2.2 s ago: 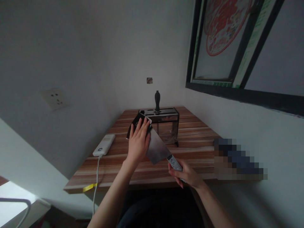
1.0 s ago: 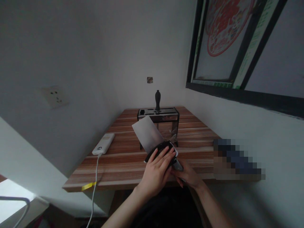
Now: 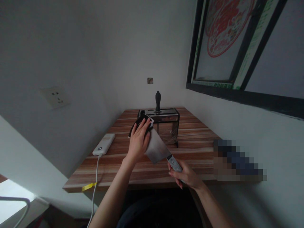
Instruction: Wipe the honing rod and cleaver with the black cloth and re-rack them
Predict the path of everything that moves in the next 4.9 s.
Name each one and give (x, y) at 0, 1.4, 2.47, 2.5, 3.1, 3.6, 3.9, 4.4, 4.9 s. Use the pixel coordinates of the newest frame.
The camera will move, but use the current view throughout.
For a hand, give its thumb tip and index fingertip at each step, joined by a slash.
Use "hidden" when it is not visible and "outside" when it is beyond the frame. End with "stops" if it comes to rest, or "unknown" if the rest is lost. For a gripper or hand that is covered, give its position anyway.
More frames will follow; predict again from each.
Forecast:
steel cleaver: (155, 146) (155, 141) (155, 146) (155, 146) (154, 145) (161, 151) (155, 141) (155, 140) (151, 133)
black cloth: (141, 125) (161, 154) (143, 130) (142, 129) (137, 122) (150, 136) (160, 153) (160, 152) (152, 141)
left hand: (148, 133)/(151, 121) (168, 168)/(175, 156) (149, 139)/(154, 128) (148, 138)/(153, 127) (144, 129)/(147, 117) (156, 147)/(163, 136) (167, 166)/(174, 155) (167, 166)/(175, 156) (157, 152)/(164, 142)

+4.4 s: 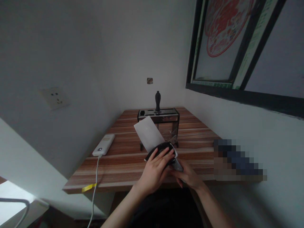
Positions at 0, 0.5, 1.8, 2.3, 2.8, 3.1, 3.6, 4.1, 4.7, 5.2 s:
steel cleaver: (155, 140) (151, 133) (162, 151) (156, 140) (156, 138) (160, 150) (154, 145) (155, 146) (155, 141) (156, 140)
black cloth: (161, 153) (152, 142) (150, 136) (161, 152) (160, 149) (149, 135) (138, 123) (140, 128) (160, 154) (160, 153)
left hand: (168, 167)/(175, 156) (157, 153)/(164, 142) (157, 147)/(164, 137) (169, 167)/(175, 156) (165, 162)/(173, 153) (156, 147)/(163, 137) (143, 129)/(146, 119) (148, 136)/(152, 125) (166, 167)/(175, 157) (166, 165)/(175, 155)

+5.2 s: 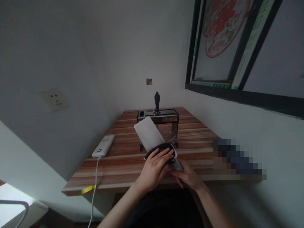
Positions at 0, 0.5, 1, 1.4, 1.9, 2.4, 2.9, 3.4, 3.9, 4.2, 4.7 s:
steel cleaver: (155, 141) (158, 150) (154, 145) (159, 149) (156, 141) (156, 140) (158, 150) (153, 147) (149, 150) (154, 145) (163, 137)
black cloth: (160, 153) (147, 136) (138, 123) (147, 134) (160, 152) (160, 152) (148, 136) (137, 123) (119, 133) (129, 149) (157, 169)
left hand: (166, 166)/(174, 156) (152, 146)/(158, 136) (142, 130)/(146, 119) (153, 144)/(159, 133) (166, 165)/(174, 155) (167, 164)/(174, 154) (152, 145)/(159, 135) (140, 130)/(144, 120) (111, 131)/(115, 125) (123, 146)/(126, 140) (151, 169)/(156, 164)
right hand: (169, 172)/(169, 167) (169, 173)/(169, 170) (168, 174)/(169, 171) (169, 173)/(169, 169) (169, 171)/(169, 166) (169, 171)/(169, 167) (168, 172)/(169, 170) (168, 175)/(169, 172) (168, 175)/(168, 173) (175, 167)/(170, 172) (180, 168)/(177, 166)

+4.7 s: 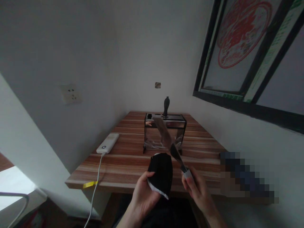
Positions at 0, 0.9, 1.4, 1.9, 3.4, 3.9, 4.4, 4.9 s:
steel cleaver: (169, 142) (150, 157) (150, 153) (150, 146) (166, 147) (164, 145) (160, 137) (161, 142)
black cloth: (161, 174) (155, 178) (153, 174) (141, 166) (153, 133) (148, 127) (167, 149) (172, 158)
left hand: (155, 173)/(160, 168) (154, 174)/(154, 163) (154, 172)/(151, 158) (142, 171)/(142, 162) (161, 145)/(167, 130) (156, 135)/(159, 121) (173, 163)/(182, 149) (179, 174)/(188, 159)
right hand: (185, 176)/(180, 174) (174, 179)/(175, 177) (170, 181)/(168, 184) (164, 178)/(165, 182) (172, 176)/(171, 176) (173, 176)/(172, 177) (172, 176)/(171, 173) (175, 176)/(172, 177)

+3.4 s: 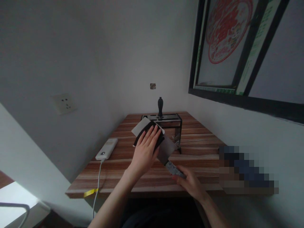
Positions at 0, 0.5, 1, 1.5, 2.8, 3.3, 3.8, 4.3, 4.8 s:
steel cleaver: (163, 148) (161, 145) (157, 138) (159, 143) (160, 144) (165, 148) (159, 141) (157, 140) (156, 135)
black cloth: (149, 134) (143, 129) (165, 149) (170, 157) (141, 127) (151, 134) (171, 157) (171, 156) (165, 145)
left hand: (158, 145)/(162, 131) (152, 136)/(153, 122) (171, 163)/(179, 147) (178, 173)/(185, 157) (149, 134)/(152, 121) (159, 143)/(163, 130) (178, 171)/(186, 157) (180, 171)/(188, 157) (173, 158)/(180, 145)
right hand: (171, 176)/(170, 176) (172, 176)/(172, 176) (172, 175)/(171, 173) (174, 175)/(172, 176) (173, 178)/(172, 175) (173, 176)/(172, 175) (174, 176)/(171, 172) (175, 173)/(171, 166) (173, 173)/(170, 170)

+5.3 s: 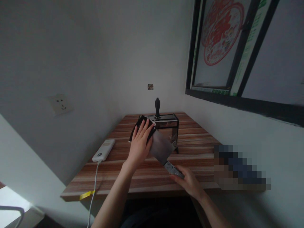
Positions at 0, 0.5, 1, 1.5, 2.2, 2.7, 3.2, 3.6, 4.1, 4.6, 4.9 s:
steel cleaver: (159, 144) (158, 143) (152, 133) (158, 139) (152, 133) (157, 143) (158, 144) (153, 136) (155, 142) (149, 137) (160, 147)
black cloth: (143, 129) (138, 129) (159, 142) (170, 156) (159, 143) (138, 127) (140, 131) (162, 146) (168, 156) (157, 146) (145, 135)
left hand: (151, 136)/(154, 124) (147, 135)/(148, 121) (167, 153)/(172, 139) (180, 170)/(186, 156) (167, 154)/(174, 141) (146, 134)/(150, 122) (149, 139)/(152, 126) (169, 159)/(176, 146) (178, 172)/(183, 157) (164, 157)/(170, 144) (153, 143)/(157, 131)

